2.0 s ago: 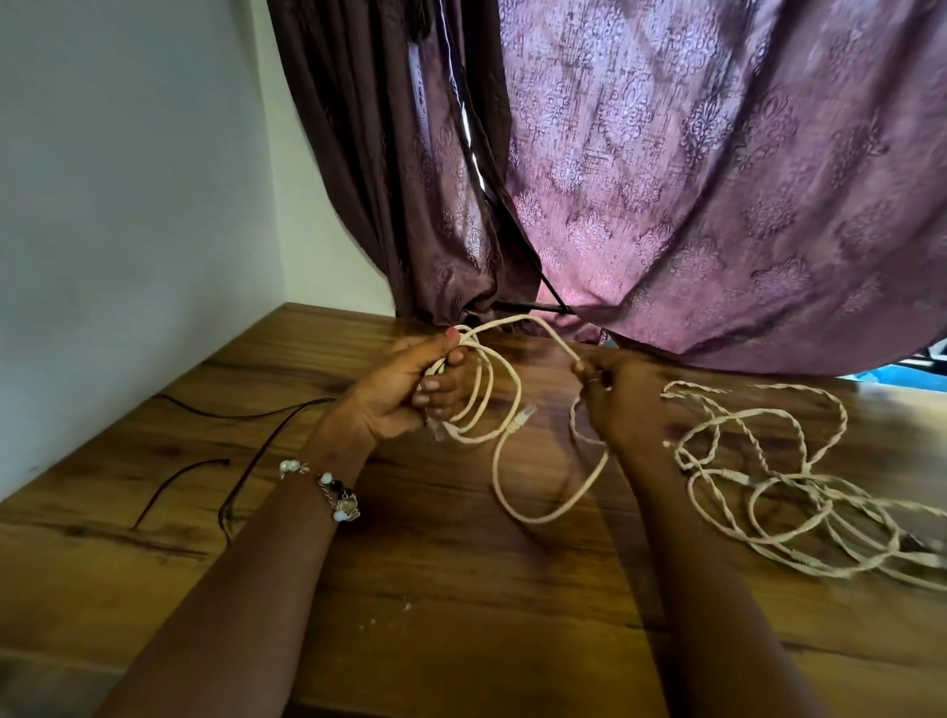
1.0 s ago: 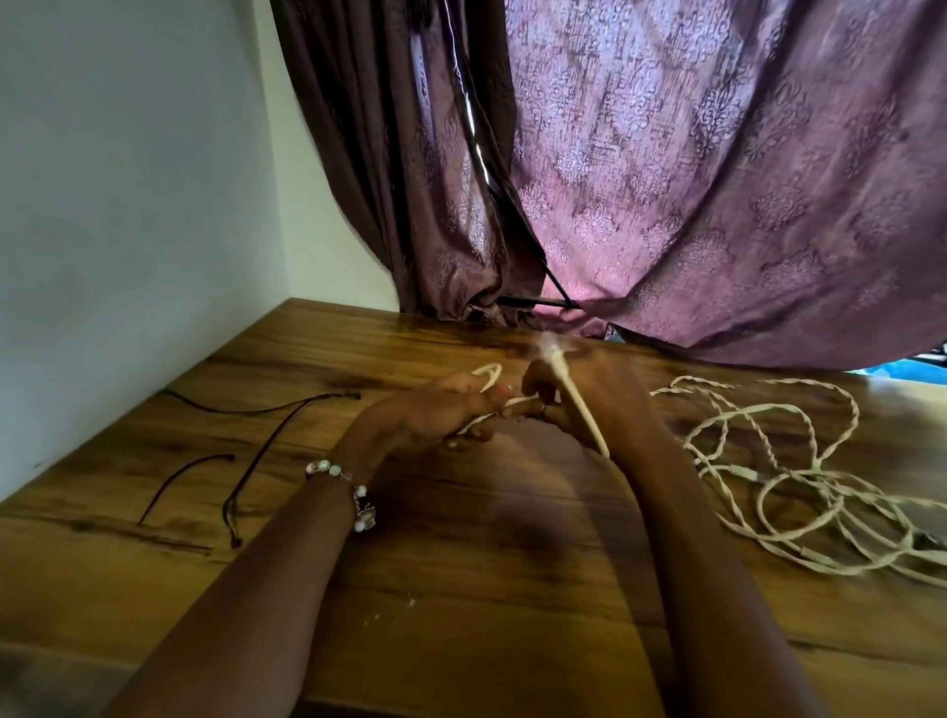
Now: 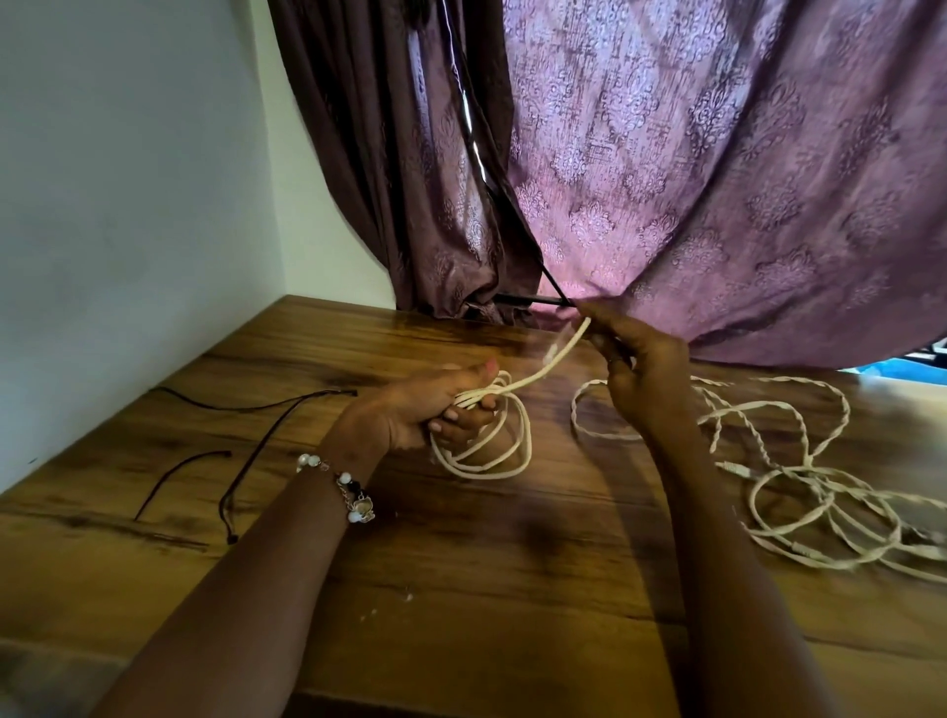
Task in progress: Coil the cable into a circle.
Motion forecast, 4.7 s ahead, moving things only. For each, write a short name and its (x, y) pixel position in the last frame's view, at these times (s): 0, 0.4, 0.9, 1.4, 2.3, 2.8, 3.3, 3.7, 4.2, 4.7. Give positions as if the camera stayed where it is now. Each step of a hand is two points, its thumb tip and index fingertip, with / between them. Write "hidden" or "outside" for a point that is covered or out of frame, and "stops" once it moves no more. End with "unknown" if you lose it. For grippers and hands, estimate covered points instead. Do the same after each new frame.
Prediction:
smooth cream cable: (491, 422) (510, 399) (482, 348) (497, 365) (515, 403) (499, 423) (506, 418) (528, 402) (515, 403) (499, 422)
left hand: (501, 364)/(487, 408) (499, 365)/(506, 390) (434, 305)/(453, 324) (479, 327)/(510, 336) (511, 337)/(514, 354) (480, 338)/(463, 377) (478, 341)/(495, 374) (498, 343)/(535, 383) (496, 347)/(515, 365) (485, 337)/(483, 375)
right hand: (602, 336)/(583, 306) (589, 344)/(600, 319) (517, 375)/(513, 362) (503, 383)/(528, 372) (526, 376)/(519, 350) (492, 389)/(518, 395) (513, 369)/(514, 359) (554, 357)/(549, 341) (538, 358)/(543, 350) (511, 389)/(498, 351)

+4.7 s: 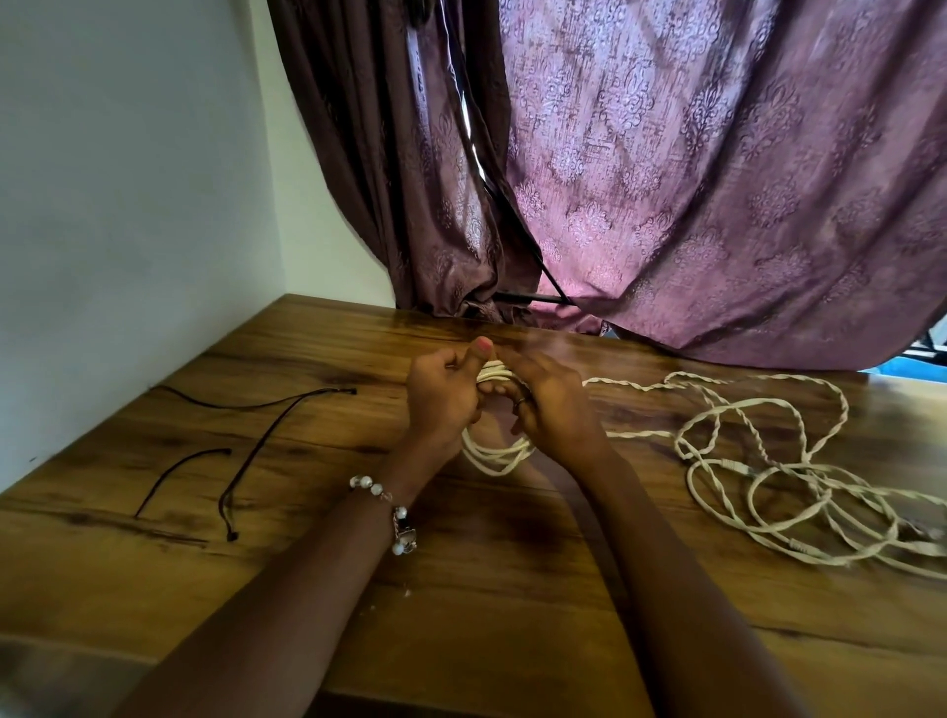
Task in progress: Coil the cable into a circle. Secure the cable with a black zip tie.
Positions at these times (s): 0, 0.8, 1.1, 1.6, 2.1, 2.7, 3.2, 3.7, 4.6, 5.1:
smooth cream cable: (497, 419) (506, 418) (522, 421) (519, 417) (516, 417) (528, 418) (525, 416) (519, 407) (448, 452) (471, 437)
short black zip tie: (173, 466) (173, 466) (173, 466) (173, 466) (173, 466) (173, 466) (173, 466) (173, 466) (186, 463) (291, 387)
left hand: (484, 335)/(482, 373) (484, 341)/(489, 366) (519, 361)/(525, 368) (505, 362)/(520, 371) (504, 354)/(508, 364) (520, 437)/(533, 398) (513, 436)/(523, 407) (492, 419)/(512, 400) (199, 449)/(172, 436) (309, 374)/(297, 399)
right hand: (510, 386)/(497, 349) (516, 357)/(504, 362) (536, 355)/(526, 364) (521, 379)/(516, 358) (516, 364)/(512, 367) (535, 363)/(533, 369) (534, 364)/(526, 362) (527, 360)/(516, 358) (459, 393)/(448, 393) (479, 374)/(471, 377)

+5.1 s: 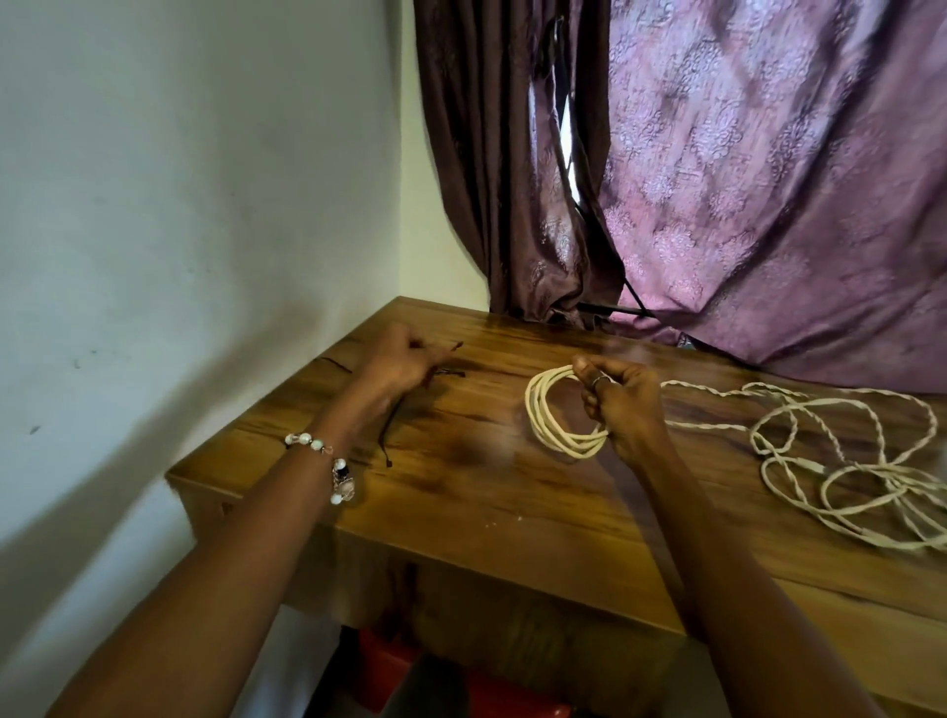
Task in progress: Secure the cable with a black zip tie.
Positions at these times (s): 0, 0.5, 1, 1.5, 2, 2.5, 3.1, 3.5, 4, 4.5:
smooth cream cable: (567, 412) (601, 389) (607, 388) (599, 392) (595, 399) (600, 397) (606, 403) (599, 414) (596, 420) (608, 414)
short black zip tie: (441, 355) (596, 375) (605, 365) (605, 362) (601, 369) (612, 365) (604, 360) (609, 363) (598, 363) (609, 365)
left hand: (449, 349)/(441, 367) (591, 364)/(573, 354) (602, 361)/(588, 353) (602, 368)/(575, 358) (599, 371)/(572, 355) (594, 380)/(599, 356) (613, 369)/(603, 355) (613, 335)/(609, 338) (585, 344)/(586, 347) (598, 340)/(596, 352)
right hand: (576, 360)/(569, 363) (611, 342)/(606, 338) (608, 349)/(608, 343) (621, 327)/(599, 350) (604, 349)/(599, 350) (616, 353)/(617, 342) (621, 354)/(626, 338) (608, 356)/(610, 342) (607, 355)/(612, 339) (619, 353)/(623, 344)

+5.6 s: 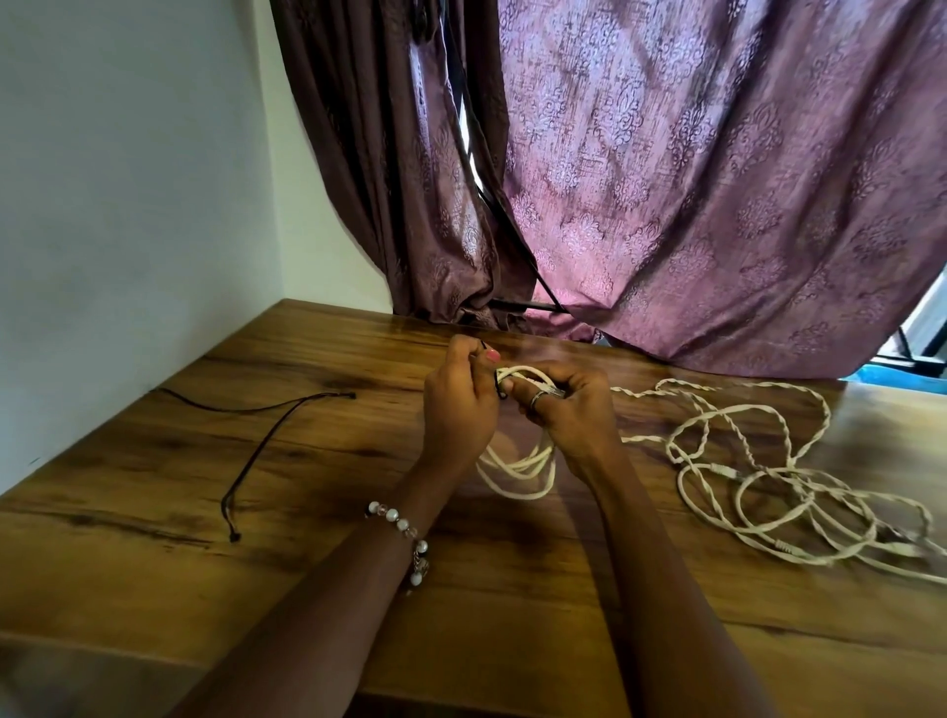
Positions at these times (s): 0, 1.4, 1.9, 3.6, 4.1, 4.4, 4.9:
smooth cream cable: (518, 437) (506, 408) (505, 411) (516, 450) (513, 448) (507, 462) (499, 471)
short black zip tie: (497, 379) (499, 378) (498, 380) (517, 389) (519, 388) (524, 398) (520, 409)
left hand: (483, 349)/(483, 352) (493, 351)/(490, 358) (491, 352)/(493, 362) (511, 371)/(510, 377) (519, 371)/(524, 372) (534, 395)/(527, 399) (527, 405)/(525, 409)
right hand: (504, 381)/(503, 369) (507, 392)/(502, 381) (510, 393)/(513, 364) (526, 374)/(523, 357) (516, 380)/(515, 364) (516, 384)/(512, 368) (524, 401)/(522, 396)

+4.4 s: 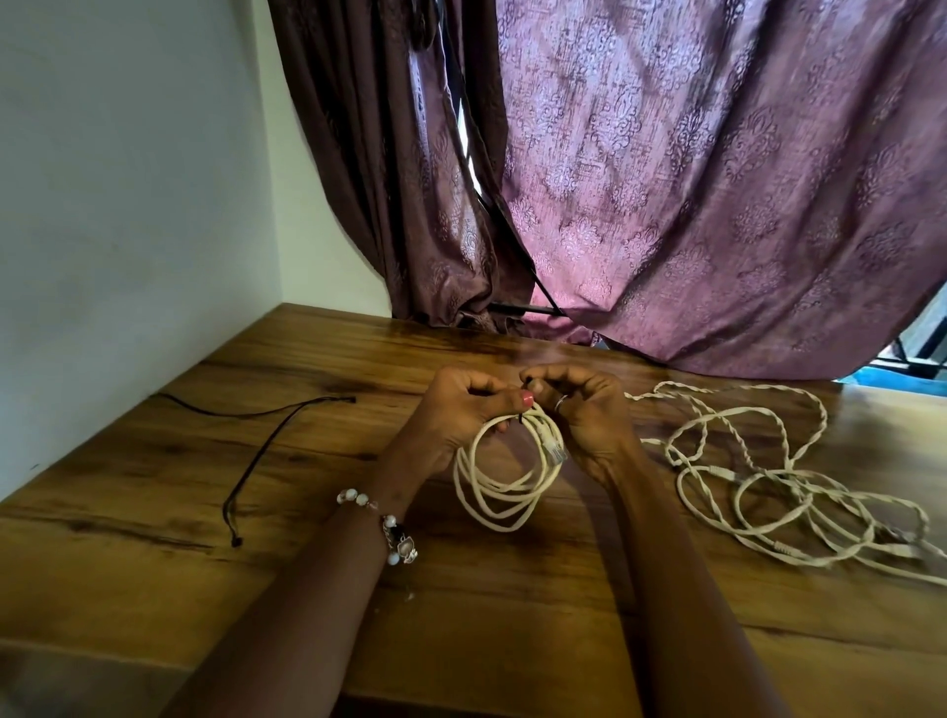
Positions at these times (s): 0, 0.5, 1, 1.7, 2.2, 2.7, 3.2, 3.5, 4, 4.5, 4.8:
short black zip tie: (524, 403) (520, 413) (519, 415) (520, 418) (523, 415) (535, 399) (542, 392) (544, 388) (534, 383) (524, 367) (528, 368)
left hand: (534, 399)/(527, 403) (527, 410)/(525, 414) (526, 413)/(525, 418) (527, 407)/(525, 416) (528, 409)/(519, 395) (529, 422)/(542, 415) (551, 399)/(556, 378) (541, 394)/(544, 384) (533, 389)/(528, 393) (518, 390)/(517, 387) (517, 392)/(515, 385)
right hand: (516, 388)/(512, 372) (524, 405)/(523, 400) (529, 406)/(520, 394) (533, 406)/(520, 395) (538, 404)/(533, 395) (553, 399)/(542, 391) (557, 385)/(547, 387) (552, 377)/(546, 381) (552, 374)/(544, 375) (540, 377)/(536, 364) (530, 377)/(530, 367)

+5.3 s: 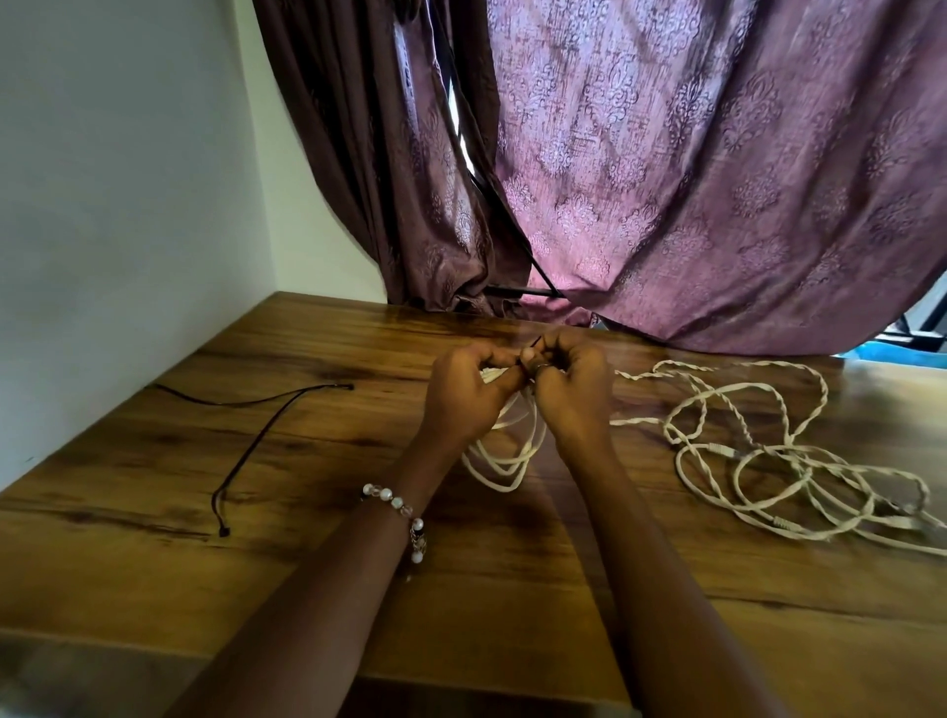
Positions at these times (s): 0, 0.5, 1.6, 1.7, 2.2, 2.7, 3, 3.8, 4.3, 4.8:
smooth cream cable: (503, 431) (509, 436) (513, 419) (516, 421) (526, 431) (522, 437) (526, 432) (507, 430) (522, 421) (526, 420)
short black zip tie: (528, 360) (531, 362) (524, 356) (529, 357) (533, 363) (537, 361) (536, 365) (499, 391) (519, 382) (532, 370)
left hand: (527, 365)/(517, 363) (522, 375)/(526, 367) (511, 380)/(512, 355) (515, 382)/(521, 352) (528, 358)/(535, 373) (534, 361)/(535, 367) (530, 359)/(535, 370) (508, 369)/(508, 369) (521, 364)/(525, 346) (528, 362)/(533, 346)
right hand: (532, 359)/(525, 357) (537, 361)/(530, 356) (538, 363)/(539, 342) (535, 364)/(537, 347) (537, 356)/(539, 342) (544, 354)/(540, 340) (544, 351)/(545, 337) (513, 394)/(506, 372) (549, 382)/(522, 380) (527, 396)/(513, 392)

